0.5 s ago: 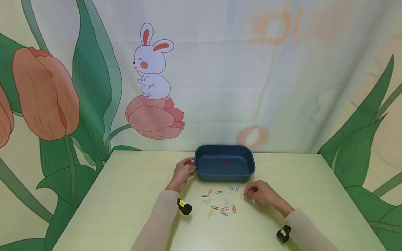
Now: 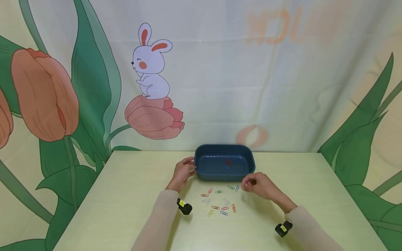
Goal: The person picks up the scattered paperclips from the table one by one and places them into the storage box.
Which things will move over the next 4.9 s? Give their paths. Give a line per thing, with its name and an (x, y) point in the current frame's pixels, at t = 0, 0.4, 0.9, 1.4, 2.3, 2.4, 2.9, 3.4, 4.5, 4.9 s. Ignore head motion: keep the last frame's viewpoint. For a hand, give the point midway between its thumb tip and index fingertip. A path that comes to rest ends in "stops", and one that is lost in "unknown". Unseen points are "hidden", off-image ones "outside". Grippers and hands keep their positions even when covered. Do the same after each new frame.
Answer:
red paperclip: (240, 187) (239, 177) (237, 164) (233, 154) (227, 154) (226, 154) (222, 165) stops
right hand: (235, 180) (232, 172) (230, 160) (227, 151) (220, 149) (220, 149) (219, 148) (221, 153) (227, 179) (228, 188)

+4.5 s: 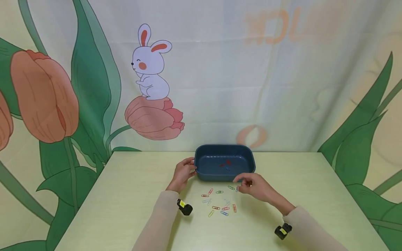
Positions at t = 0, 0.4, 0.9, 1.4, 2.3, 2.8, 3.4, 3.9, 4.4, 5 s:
pink paperclip: (234, 208) (234, 208) (234, 208) (234, 208) (237, 200) (233, 194) (230, 176) (230, 160) (228, 154) (227, 153)
right hand: (227, 179) (229, 188) (227, 199) (226, 201) (229, 190) (226, 185) (224, 171) (224, 157) (222, 151) (221, 150)

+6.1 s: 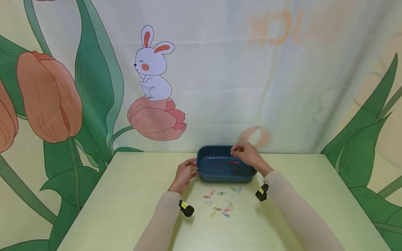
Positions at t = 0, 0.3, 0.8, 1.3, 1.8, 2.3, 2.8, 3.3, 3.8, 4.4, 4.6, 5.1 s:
right hand: (223, 149) (224, 152) (227, 160) (228, 170) (231, 182) (232, 185) (231, 184) (232, 186) (232, 187) (232, 187) (234, 188) (236, 187)

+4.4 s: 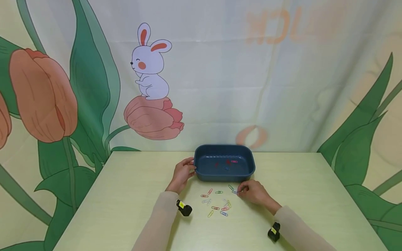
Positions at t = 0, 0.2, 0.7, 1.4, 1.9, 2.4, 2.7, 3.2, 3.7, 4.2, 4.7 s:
blue paperclip: (236, 193) (235, 194) (237, 193) (237, 181) (235, 167) (232, 160) (232, 160) (228, 169) stops
right hand: (230, 186) (232, 186) (234, 186) (232, 176) (229, 164) (227, 155) (226, 154) (225, 153) (227, 154) (227, 163) (224, 176)

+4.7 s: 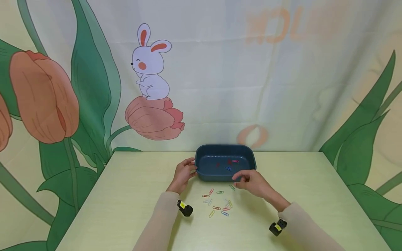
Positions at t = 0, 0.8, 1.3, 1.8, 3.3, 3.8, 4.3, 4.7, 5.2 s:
yellow paperclip: (230, 204) (230, 204) (230, 204) (231, 204) (232, 186) (234, 172) (233, 162) (232, 155) (231, 151)
right hand: (226, 176) (222, 190) (221, 195) (224, 196) (228, 180) (228, 168) (227, 159) (225, 153) (224, 149)

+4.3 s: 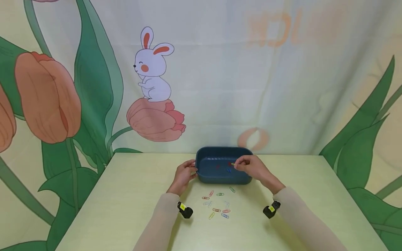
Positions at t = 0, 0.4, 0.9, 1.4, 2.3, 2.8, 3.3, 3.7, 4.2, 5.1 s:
yellow paperclip: (233, 164) (232, 158) (231, 153) (231, 162) stops
blue paperclip: (225, 215) (225, 215) (225, 215) (225, 215) (225, 215) (225, 215) (225, 215) (225, 216) (225, 215) (230, 201)
right hand: (227, 161) (225, 155) (225, 152) (223, 147) (221, 164) (219, 183) (217, 200) (217, 206) (219, 205) (223, 188)

